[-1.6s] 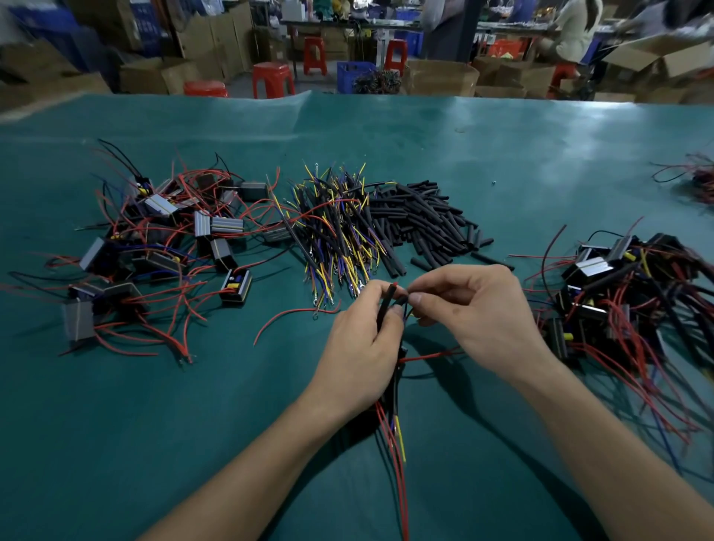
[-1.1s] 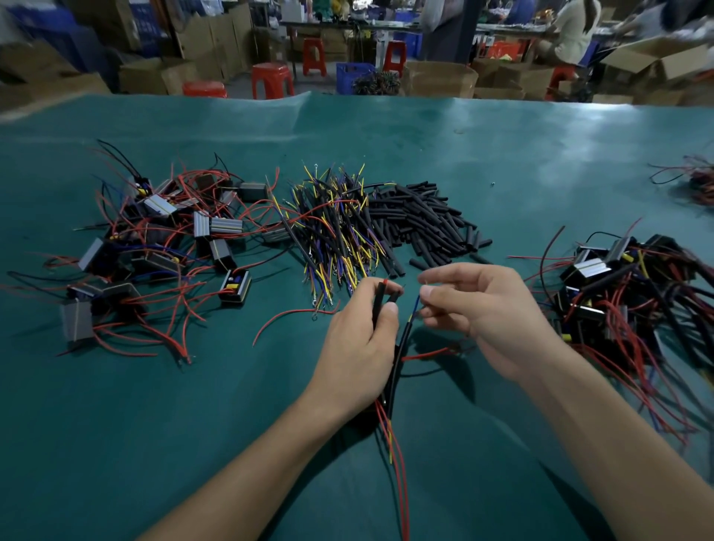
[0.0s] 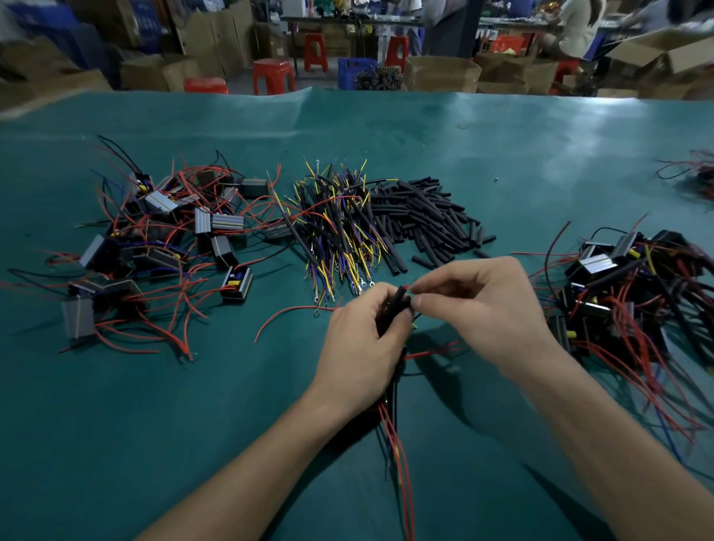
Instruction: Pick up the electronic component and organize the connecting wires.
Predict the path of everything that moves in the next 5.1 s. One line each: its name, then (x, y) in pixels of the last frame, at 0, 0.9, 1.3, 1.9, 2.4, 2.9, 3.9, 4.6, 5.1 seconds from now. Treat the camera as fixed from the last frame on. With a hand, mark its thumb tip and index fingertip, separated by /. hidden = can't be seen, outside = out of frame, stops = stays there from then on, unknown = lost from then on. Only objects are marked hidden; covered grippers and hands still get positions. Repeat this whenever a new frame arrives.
left hand: (411, 305)/(408, 317) (412, 306)/(412, 315) (417, 308)/(414, 319) (410, 305)/(406, 318) (413, 306)/(402, 325) (411, 314)/(414, 317) (406, 301)/(398, 322) (392, 282)/(400, 299) (399, 297)/(414, 300)
right hand: (413, 302)/(413, 294) (418, 306)/(415, 295) (424, 302)/(432, 314) (419, 313)/(417, 312) (417, 298)/(414, 297) (425, 302)/(441, 321) (412, 298)/(419, 310) (406, 296)/(410, 287) (415, 291)/(412, 287)

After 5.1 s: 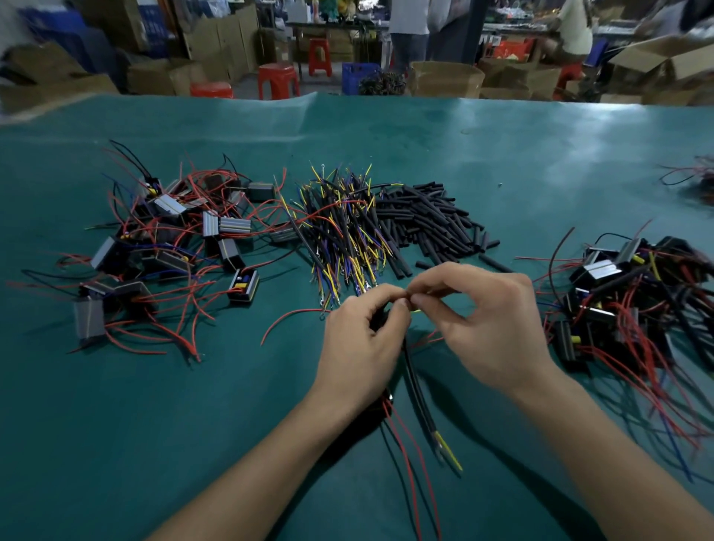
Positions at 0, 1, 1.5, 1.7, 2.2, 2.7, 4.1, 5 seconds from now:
black module assembly with red wires and sleeved cable: (389, 385) (393, 389) (388, 384) (387, 386) (388, 383) (388, 385) (402, 380) (396, 340)
left hand: (404, 301)/(418, 304) (419, 316)/(423, 311) (415, 309)/(418, 307) (415, 313)/(417, 316) (416, 310)/(417, 312) (415, 313)/(419, 309) (409, 303)/(421, 290) (414, 310)/(428, 303)
right hand: (420, 295)/(417, 291) (428, 319)/(450, 304) (421, 304)/(422, 300) (422, 309)/(426, 319) (427, 318)/(424, 308) (422, 305)/(425, 315) (431, 279)/(441, 288) (435, 307)/(438, 304)

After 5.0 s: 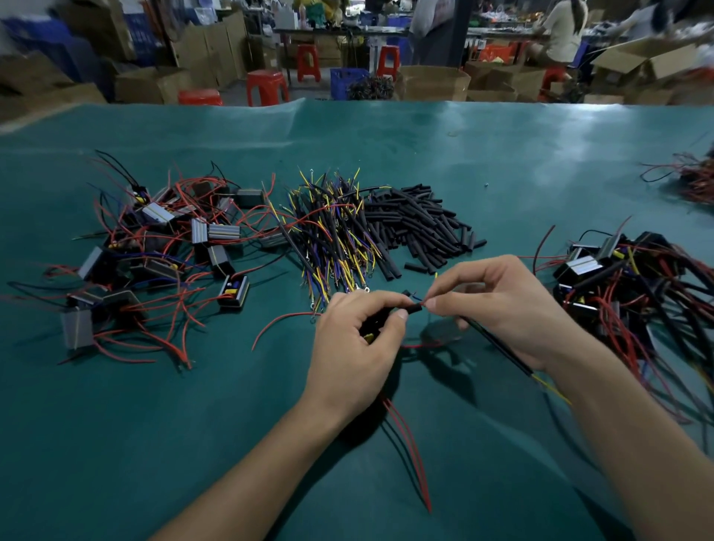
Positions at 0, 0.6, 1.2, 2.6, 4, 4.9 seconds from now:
black module assembly with red wires and sleeved cable: (385, 340) (394, 343) (391, 345) (360, 368) (361, 366) (378, 369)
left hand: (402, 310)/(415, 303) (397, 310)/(406, 305) (401, 311)/(411, 300) (389, 311)/(390, 311) (394, 317)/(406, 312) (397, 331)/(409, 306)
right hand: (423, 306)/(426, 304) (419, 305)/(421, 315) (418, 310)/(427, 312) (428, 308)/(418, 292) (424, 320)/(428, 309) (438, 331)/(430, 324)

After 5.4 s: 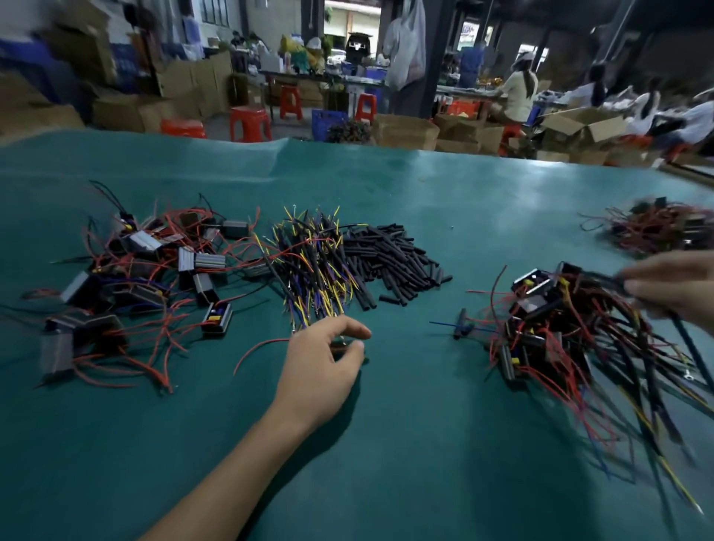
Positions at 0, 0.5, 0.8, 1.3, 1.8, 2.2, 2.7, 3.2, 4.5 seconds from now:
black module assembly with red wires and sleeved cable: (465, 334) (537, 298) hidden hidden hidden hidden hidden hidden hidden
black metal-cased module with red and black wires: (259, 271) (259, 271) (259, 271) (259, 271) (259, 271) (259, 271) (239, 263) (234, 271) (224, 238)

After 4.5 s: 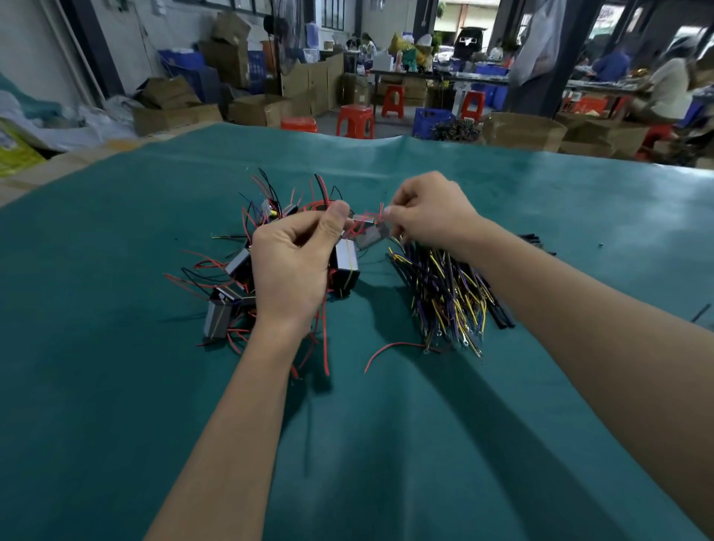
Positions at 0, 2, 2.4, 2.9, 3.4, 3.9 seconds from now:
black metal-cased module with red and black wires: (371, 234) outside outside (604, 453) (598, 450) (582, 441)
ribbed metal module with yellow part and red wires: (344, 265) (546, 515) (544, 509) (481, 425) (489, 426) (504, 397)
left hand: (339, 201)/(346, 233) (458, 290)/(473, 288) (561, 420)/(570, 409) (515, 350)/(515, 349) (528, 355)/(527, 348) (534, 387)/(526, 383)
right hand: (390, 211)/(393, 223) outside outside (654, 475)/(658, 478) (553, 399)/(560, 402) (578, 377)/(581, 386)

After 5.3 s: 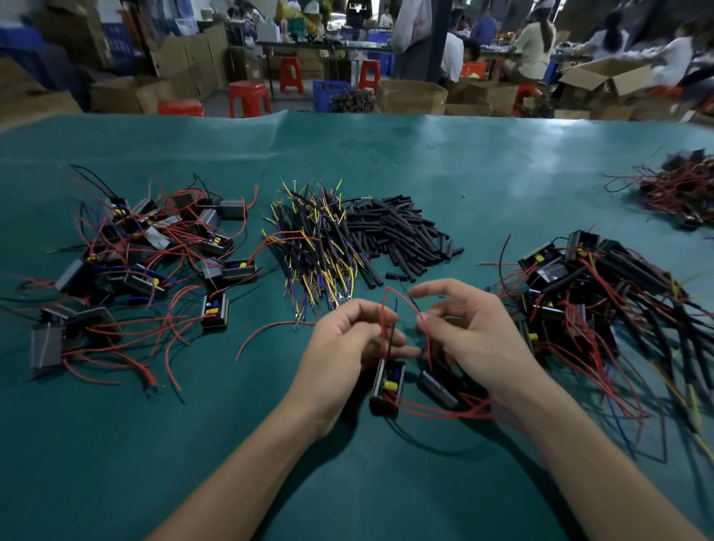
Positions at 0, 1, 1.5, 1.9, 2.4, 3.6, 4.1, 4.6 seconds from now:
black metal-cased module with red and black wires: (440, 387) (425, 410) (420, 434) (424, 445) stops
ribbed metal module with yellow part and red wires: (388, 385) (356, 385) (354, 391) (354, 397) (350, 397) stops
left hand: (373, 332)/(394, 327) (386, 316)/(401, 314) (394, 319)/(397, 324) (400, 330)/(401, 336) (405, 339)/(402, 344) (394, 338)/(394, 332) (397, 340)/(395, 336) (393, 342)/(397, 337)
right hand: (417, 316)/(411, 299) (398, 320)/(409, 329) (402, 314)/(406, 314) (399, 320)/(401, 319) (400, 335)/(409, 337) (401, 331)/(399, 335) (399, 343)/(401, 349) (407, 338)/(405, 334)

